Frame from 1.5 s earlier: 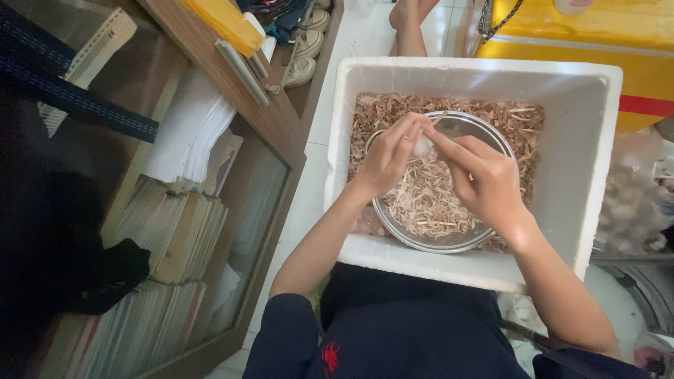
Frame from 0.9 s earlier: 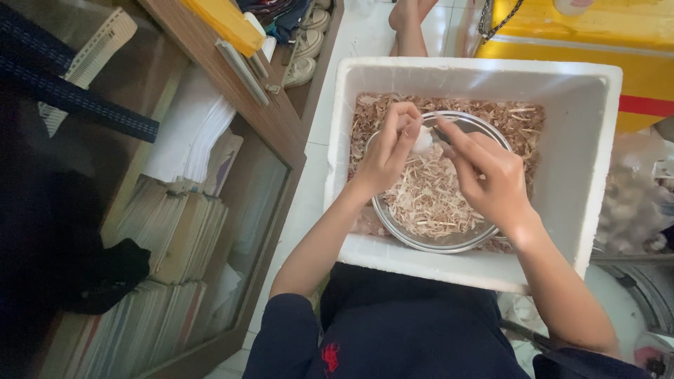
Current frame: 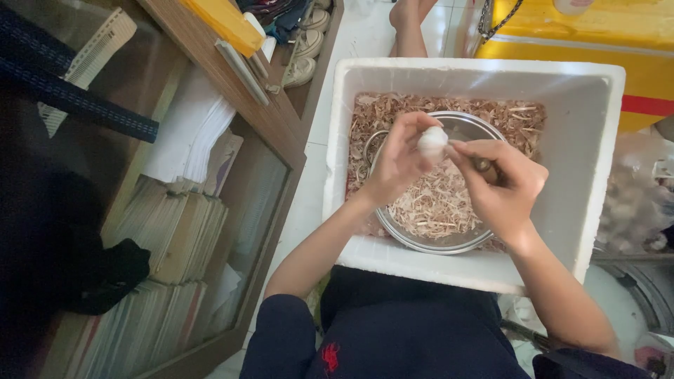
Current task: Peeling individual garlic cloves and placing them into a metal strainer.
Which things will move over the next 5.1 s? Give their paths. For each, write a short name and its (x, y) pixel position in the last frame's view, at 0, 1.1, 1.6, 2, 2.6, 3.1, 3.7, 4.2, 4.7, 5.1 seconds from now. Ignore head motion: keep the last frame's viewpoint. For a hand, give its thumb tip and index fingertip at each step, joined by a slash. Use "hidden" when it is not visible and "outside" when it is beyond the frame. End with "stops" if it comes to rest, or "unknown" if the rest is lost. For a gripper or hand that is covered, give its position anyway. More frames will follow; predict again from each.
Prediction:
white garlic bulb: (432, 141) (414, 122) (419, 135) (415, 138) (417, 138) (417, 141) (423, 152) (423, 153) (410, 140) (415, 145)
small paring knife: (472, 160) (470, 143) (437, 153) (433, 154) (438, 158) (440, 148) (454, 139) (455, 136) (445, 155) (438, 157)
left hand: (437, 159)/(432, 118) (402, 117)/(420, 105) (407, 126)/(426, 123) (407, 130)/(425, 130) (407, 130)/(423, 135) (405, 128)/(430, 127) (414, 143)/(423, 133) (415, 153)/(426, 139) (409, 146)/(418, 118) (414, 149)/(429, 123)
right hand: (449, 146)/(456, 146) (448, 147)/(449, 115) (442, 160)/(430, 127) (440, 158)/(426, 135) (441, 156)/(424, 141) (449, 151)/(433, 133) (457, 141)/(444, 120) (459, 141)/(449, 119) (451, 162)/(438, 132) (445, 163)/(429, 139)

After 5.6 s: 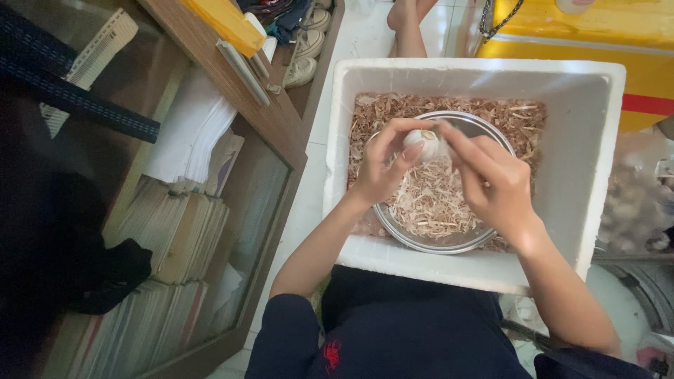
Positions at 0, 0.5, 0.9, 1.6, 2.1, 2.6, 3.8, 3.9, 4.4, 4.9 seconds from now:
white garlic bulb: (422, 144) (414, 123) (413, 129) (415, 134) (414, 135) (415, 133) stops
small paring knife: (453, 153) (461, 142) (434, 153) (434, 154) (436, 150) (437, 148) (437, 148) (437, 147) (438, 147) (444, 144)
left hand: (421, 146)/(431, 123) (400, 127)/(409, 108) (399, 126)/(420, 107) (408, 132)/(417, 127) (408, 131)/(419, 122) (406, 133)/(422, 112) (429, 149)/(408, 111) (429, 149)/(407, 113) (431, 151)/(407, 118) (436, 151)/(410, 115)
right hand: (457, 148)/(442, 126) (457, 145)/(455, 113) (440, 158)/(429, 133) (439, 159)/(428, 132) (444, 155)/(430, 131) (445, 154)/(431, 129) (442, 154)/(433, 128) (441, 154)/(433, 128) (441, 152)/(432, 130) (448, 146)/(437, 127)

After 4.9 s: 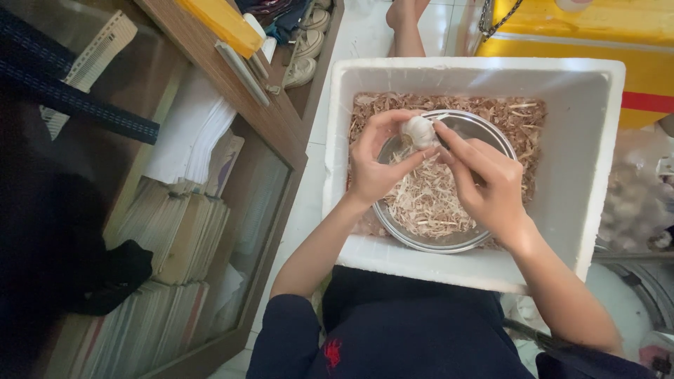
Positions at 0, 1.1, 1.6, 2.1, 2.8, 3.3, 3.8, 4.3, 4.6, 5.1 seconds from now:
small paring knife: (443, 143) (462, 132) (474, 126) (472, 128) (443, 144) (442, 144) (442, 143) (443, 145) (444, 145) (451, 141)
left hand: (435, 151)/(409, 115) (435, 154)/(411, 118) (425, 158)/(410, 116) (422, 152)/(411, 103) (425, 146)/(421, 111) (425, 146)/(420, 112) (425, 147)/(418, 116) (424, 145)/(420, 115) (421, 143)/(421, 117) (420, 144)/(432, 117)
right hand: (447, 146)/(436, 126) (462, 136)/(455, 113) (478, 138)/(472, 104) (473, 137)/(469, 104) (447, 149)/(436, 127) (445, 147)/(433, 127) (448, 148)/(434, 127) (446, 146)/(434, 130) (447, 145)/(435, 130) (455, 141)/(442, 124)

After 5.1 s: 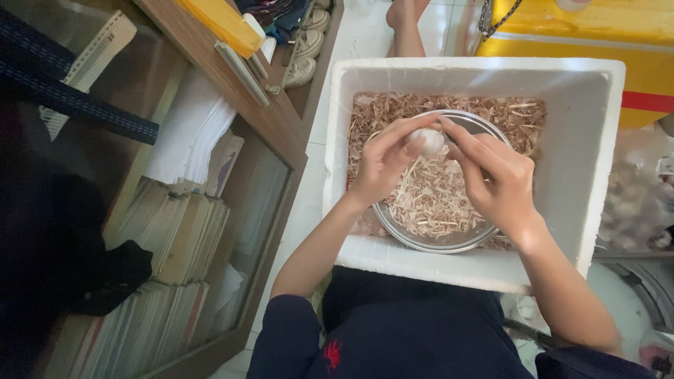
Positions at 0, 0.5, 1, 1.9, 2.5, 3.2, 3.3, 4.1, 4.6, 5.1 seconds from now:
small paring knife: (452, 141) (460, 137) (451, 149) (454, 149) (457, 141) (439, 148) stops
left hand: (421, 144)/(433, 117) (422, 149)/(436, 116) (416, 146)/(417, 100) (418, 147)/(422, 107) (431, 152)/(419, 107) (431, 152)/(414, 116) (431, 152)/(413, 117) (433, 152)/(419, 113) stops
right hand: (456, 141)/(443, 123) (466, 135)/(455, 114) (460, 157)/(442, 128) (452, 149)/(439, 128) (458, 147)/(449, 122) (439, 157)/(434, 128) (440, 157)/(433, 129) (441, 155)/(432, 128) (443, 153)/(433, 129) (442, 157)/(432, 134)

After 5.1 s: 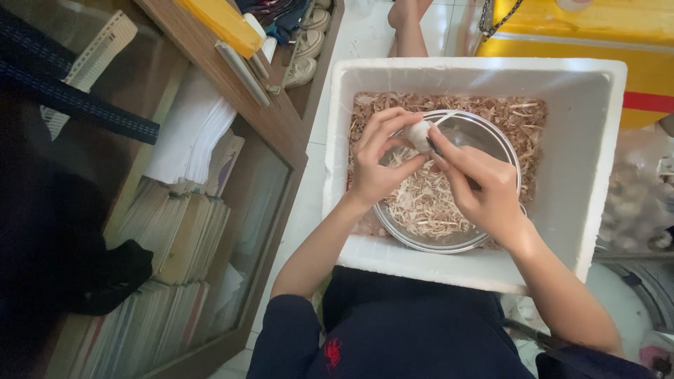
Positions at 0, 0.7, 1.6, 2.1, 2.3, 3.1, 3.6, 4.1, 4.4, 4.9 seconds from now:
small paring knife: (437, 149) (441, 148) (442, 150) (455, 141) (461, 137) (476, 127) (455, 142) (441, 147) stops
right hand: (441, 157)/(431, 133) (442, 151)/(433, 129) (442, 151)/(431, 132) (456, 144)/(447, 123) (463, 139)/(453, 118) (476, 137)/(471, 103) (454, 147)/(447, 121) (447, 152)/(437, 125) stops

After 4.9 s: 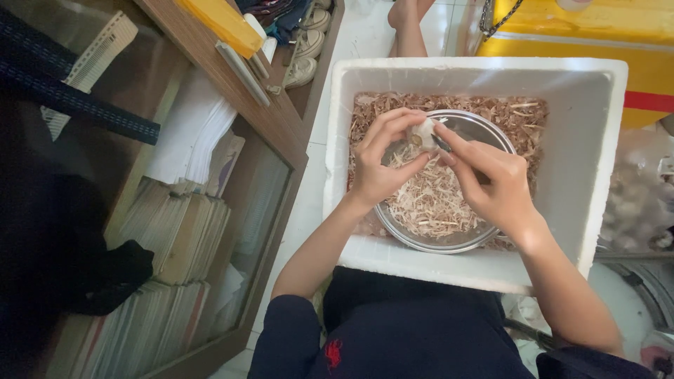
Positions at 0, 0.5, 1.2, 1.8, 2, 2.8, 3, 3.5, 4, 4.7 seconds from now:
white garlic bulb: (423, 134) (424, 134) (426, 135) (426, 136) (427, 136) (412, 126) (411, 126) (415, 131) (414, 132) (423, 131)
small paring knife: (442, 144) (443, 143) (447, 146) (467, 133) (472, 131) (476, 125) (473, 127) (441, 151) (437, 151) (453, 135)
left hand: (432, 150)/(422, 117) (432, 149)/(422, 118) (433, 151)/(423, 119) (435, 154)/(420, 119) (434, 155)/(421, 121) (410, 137)/(404, 108) (397, 127)/(412, 108) (392, 123)/(416, 110) (395, 123)/(417, 111) (425, 128)/(428, 115)
right hand: (449, 152)/(438, 129) (449, 152)/(438, 129) (450, 149)/(439, 129) (468, 134)/(456, 113) (474, 132)/(463, 107) (478, 137)/(472, 102) (475, 141)/(471, 106) (443, 160)/(435, 133) (442, 161)/(434, 134) (456, 143)/(450, 117)

